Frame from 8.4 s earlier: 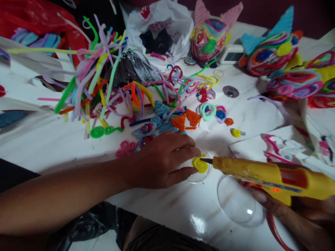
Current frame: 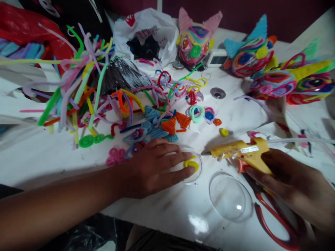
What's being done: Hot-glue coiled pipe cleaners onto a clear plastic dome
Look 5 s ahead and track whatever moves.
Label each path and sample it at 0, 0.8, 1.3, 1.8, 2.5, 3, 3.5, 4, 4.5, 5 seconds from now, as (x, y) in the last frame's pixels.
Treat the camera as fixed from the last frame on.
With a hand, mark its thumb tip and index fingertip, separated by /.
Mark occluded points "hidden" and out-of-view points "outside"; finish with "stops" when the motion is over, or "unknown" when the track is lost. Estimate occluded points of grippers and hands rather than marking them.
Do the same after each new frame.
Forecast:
left hand: (177, 178)/(193, 173) (176, 178)/(194, 172) (177, 177)/(192, 171) (177, 177)/(194, 171) (177, 177)/(192, 172) (179, 177)/(184, 173) (179, 176)/(185, 172) (189, 184)/(188, 169) (191, 179)/(192, 164) (187, 176)/(192, 163)

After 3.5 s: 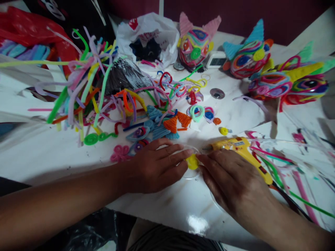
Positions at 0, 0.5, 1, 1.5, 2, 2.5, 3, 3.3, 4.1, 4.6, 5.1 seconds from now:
left hand: (181, 171)/(186, 167) (190, 178)/(189, 164) (192, 173)/(194, 159) (188, 171)/(193, 159) (189, 169)/(192, 162) (189, 169)/(193, 159) (189, 168)/(193, 158) (189, 168)/(192, 159) (187, 167)/(194, 159) stops
right hand: (205, 168)/(200, 163) (204, 170)/(198, 160) (204, 171)/(199, 159) (203, 171)/(199, 160) (204, 172)/(200, 161) (205, 172)/(200, 162) (206, 171)/(200, 163) (206, 171)/(200, 163) (209, 171)/(203, 163) (209, 173)/(203, 165) (207, 184)/(198, 170)

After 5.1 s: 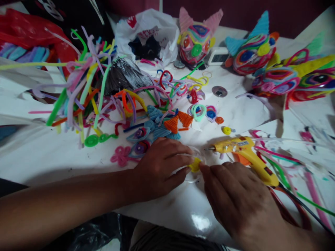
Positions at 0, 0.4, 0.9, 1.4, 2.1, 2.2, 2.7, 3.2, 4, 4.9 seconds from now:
right hand: (209, 186)/(200, 172) (210, 188)/(199, 174) (205, 171)/(203, 177) (203, 163)/(201, 166) (201, 166)/(202, 165) (204, 169)/(202, 165) (209, 179)/(201, 166) (204, 182)/(195, 163) (204, 186)/(194, 166) (204, 188)/(193, 165)

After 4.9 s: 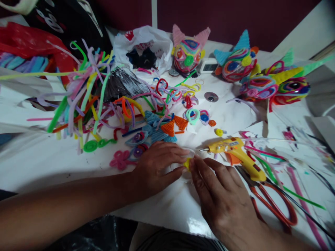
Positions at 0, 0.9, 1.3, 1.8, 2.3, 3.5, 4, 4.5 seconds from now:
coiled yellow pipe cleaner: (188, 164) (189, 165) (190, 166) (194, 174) (194, 172) stops
left hand: (186, 169)/(190, 163) (182, 176)/(191, 168) (179, 181)/(193, 169) (186, 191)/(195, 178) (195, 176)/(196, 167) (194, 171)/(197, 169) (198, 179)/(195, 169) (195, 176)/(195, 167)
right hand: (200, 186)/(190, 165) (202, 182)/(190, 163) (203, 180)/(193, 163) (211, 186)/(194, 172) (210, 188)/(194, 175) (210, 193)/(197, 178) (211, 187)/(198, 176) (228, 183)/(217, 166)

